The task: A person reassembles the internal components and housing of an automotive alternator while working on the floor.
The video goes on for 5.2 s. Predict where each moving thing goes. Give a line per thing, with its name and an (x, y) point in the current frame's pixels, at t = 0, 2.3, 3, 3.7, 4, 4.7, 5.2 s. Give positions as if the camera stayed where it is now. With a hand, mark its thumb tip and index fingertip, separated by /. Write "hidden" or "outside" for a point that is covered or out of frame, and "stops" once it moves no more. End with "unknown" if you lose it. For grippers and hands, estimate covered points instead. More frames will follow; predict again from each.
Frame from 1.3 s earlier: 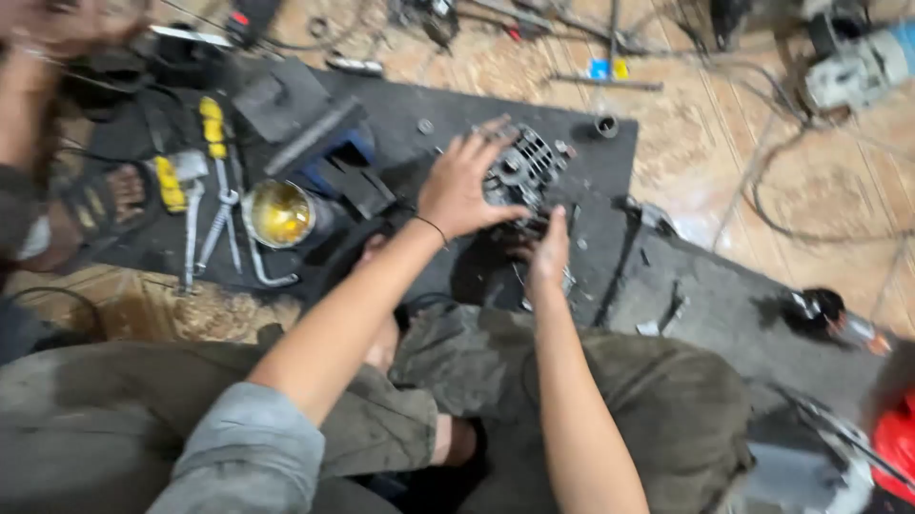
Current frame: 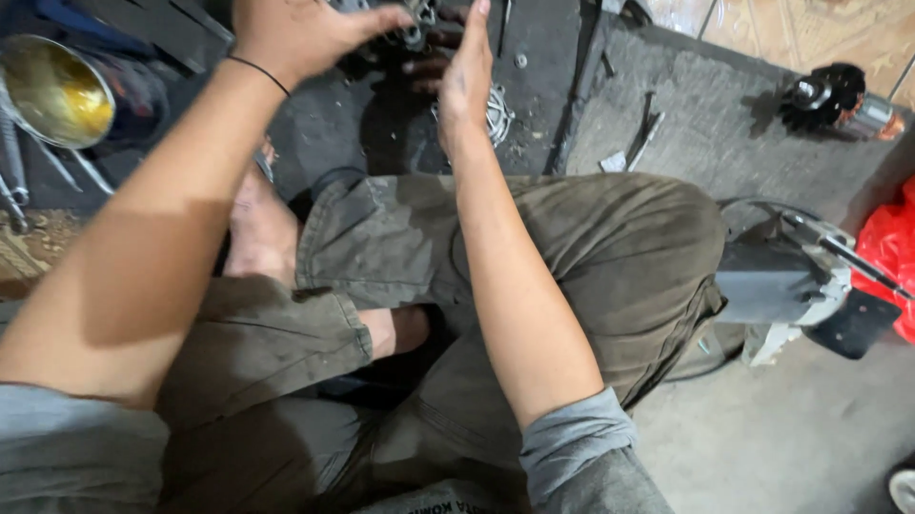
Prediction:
metal alternator housing: (407, 17) hidden hidden hidden (438, 9) outside outside
right hand: (489, 12)/(441, 10) (445, 18)/(414, 25) (449, 18)/(417, 23) (475, 6)/(444, 6) outside (500, 3)/(470, 5) (494, 2)/(466, 5)

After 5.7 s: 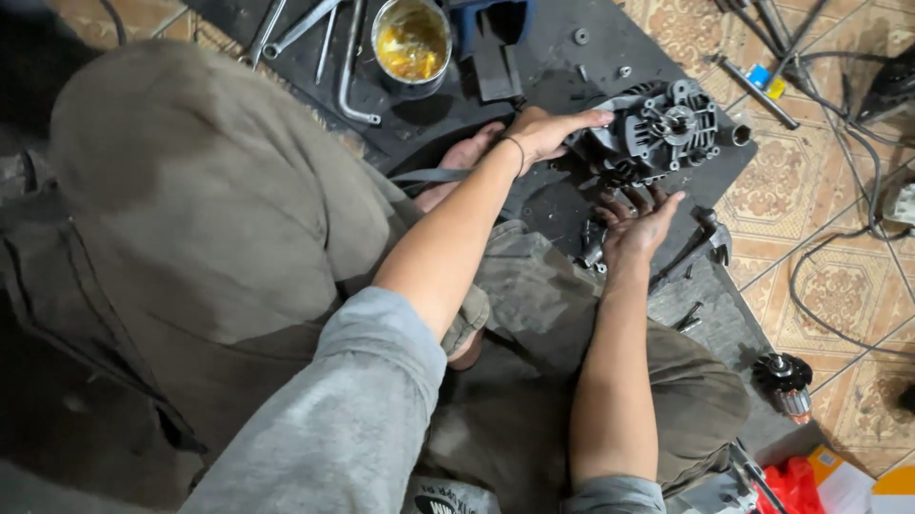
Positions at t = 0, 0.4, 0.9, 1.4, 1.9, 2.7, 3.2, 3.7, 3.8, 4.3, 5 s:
metal alternator housing: (658, 131) (658, 131) (657, 132) (650, 131) (650, 133) (654, 137) (646, 141) (643, 148) (644, 149) (648, 156) (646, 157)
left hand: (624, 112)/(581, 127) (604, 118)/(606, 121) (605, 118)/(597, 128) (611, 124)/(584, 126) (605, 116)/(572, 126) (614, 121)/(575, 133) (607, 126)/(568, 137) (601, 131)/(563, 142) (603, 132)/(564, 142) (612, 138)/(569, 144) (609, 139)/(567, 147)

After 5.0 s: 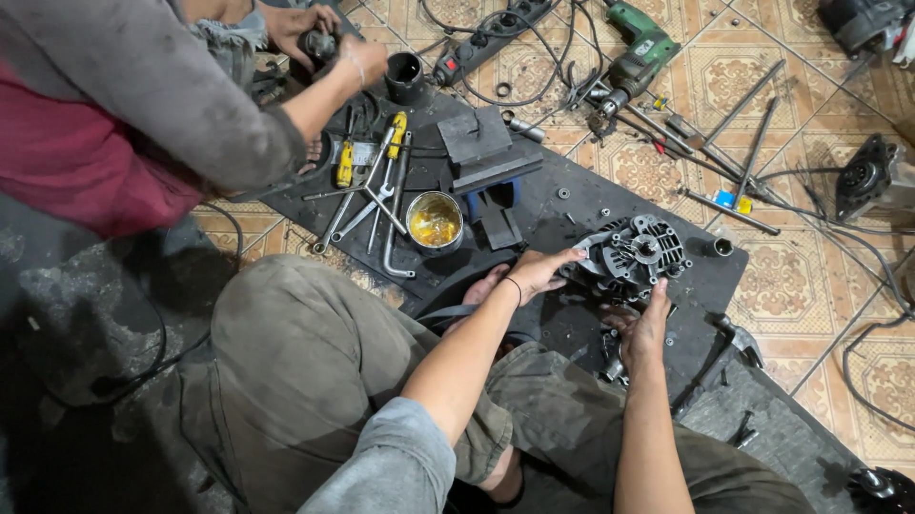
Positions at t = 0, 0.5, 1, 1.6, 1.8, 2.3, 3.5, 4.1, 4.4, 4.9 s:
metal alternator housing: (633, 258) (631, 259) (629, 256) (626, 255) (626, 254) (626, 255) (615, 245) stops
right hand: (668, 279)/(653, 287) (668, 280)/(653, 286) (664, 280)/(652, 286) (660, 278)/(651, 284) (660, 278)/(651, 284) (660, 278)/(651, 284) (685, 283)/(656, 281) (687, 334)/(711, 367) (684, 347)/(708, 370) (678, 353)/(685, 360)

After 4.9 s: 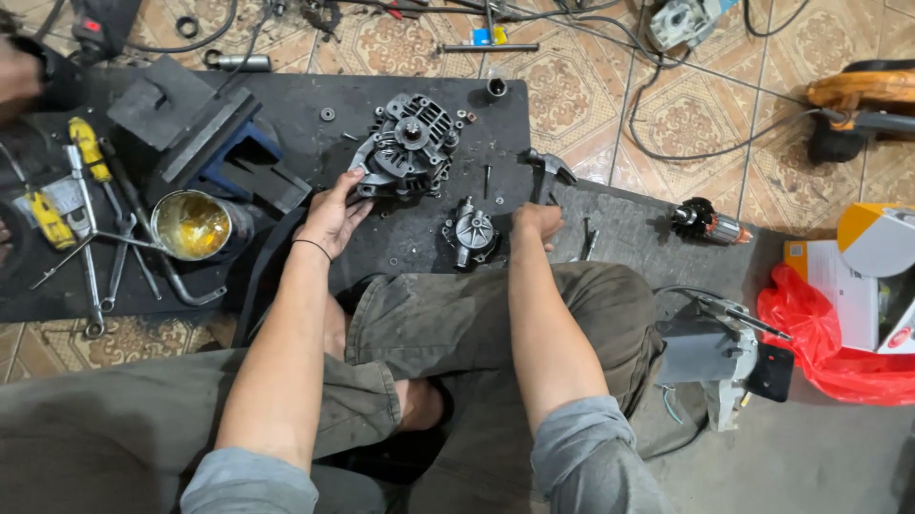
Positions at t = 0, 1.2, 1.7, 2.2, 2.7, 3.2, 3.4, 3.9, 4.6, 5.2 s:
claw hammer: (545, 188) (536, 195) (536, 193) (534, 195) (535, 196) (533, 197) (534, 196) (535, 194) (550, 174) (535, 59)
right hand: (527, 208)/(536, 210) (514, 213)/(528, 215) (512, 212)/(537, 215) (513, 214)/(536, 216) (511, 216)/(534, 217) (510, 215)/(533, 217) (511, 215)/(533, 217) (512, 213)/(534, 217) (529, 189)/(546, 193) (519, 59)/(532, 43)

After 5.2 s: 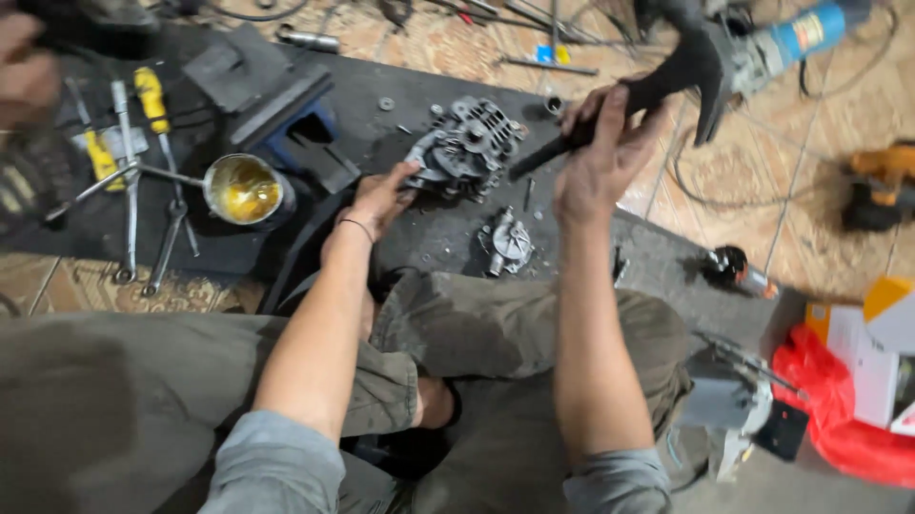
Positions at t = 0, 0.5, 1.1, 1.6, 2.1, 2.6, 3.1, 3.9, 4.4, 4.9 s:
claw hammer: (646, 94) (559, 79) (557, 92) (557, 107) (555, 103) (540, 7) (515, 45) outside (535, 10) (557, 43)
metal alternator housing: (465, 148) (461, 151) (465, 155) (458, 160) (470, 162) (464, 153) (460, 157) (466, 153) (468, 161) (483, 175)
left hand: (409, 167)/(417, 179) (408, 171)/(417, 175) (413, 172)/(420, 178) (410, 172)/(411, 187) (417, 173)/(420, 191) (411, 172)/(415, 188) (415, 175)/(413, 185) (415, 176)/(416, 195) (415, 177)/(419, 197) (426, 200)/(430, 190)
right hand: (617, 92)/(630, 79) (550, 47)/(540, 52) (540, 57)/(532, 61) (567, 63)/(545, 99) (556, 47)/(546, 62) outside outside/(499, 20) outside outside outside

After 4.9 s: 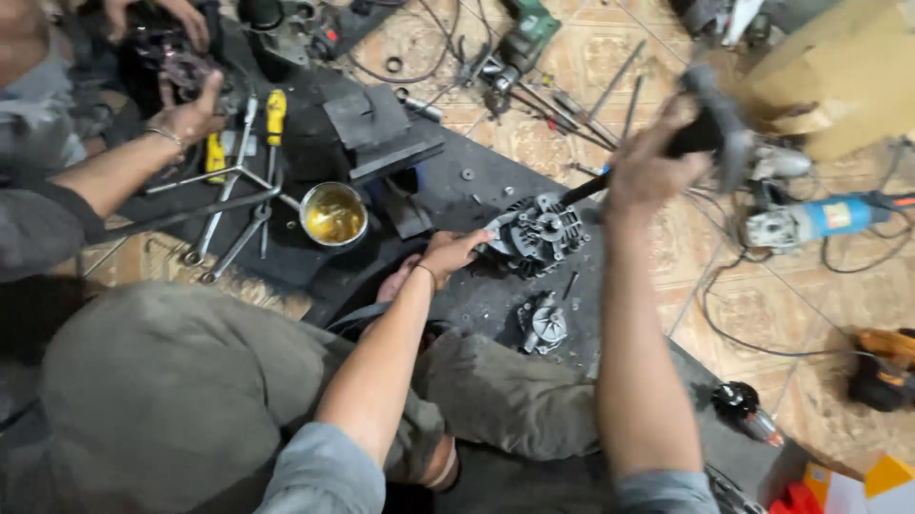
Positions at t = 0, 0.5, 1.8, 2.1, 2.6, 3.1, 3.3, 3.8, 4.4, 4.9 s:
claw hammer: (669, 148) (681, 159) (616, 311) stops
metal alternator housing: (536, 236) (534, 223) stops
left hand: (477, 244)/(482, 236) (480, 230)/(481, 231) (481, 219)/(475, 235) stops
right hand: (694, 98)/(681, 109) (693, 131)/(687, 163) (625, 272)/(616, 289) stops

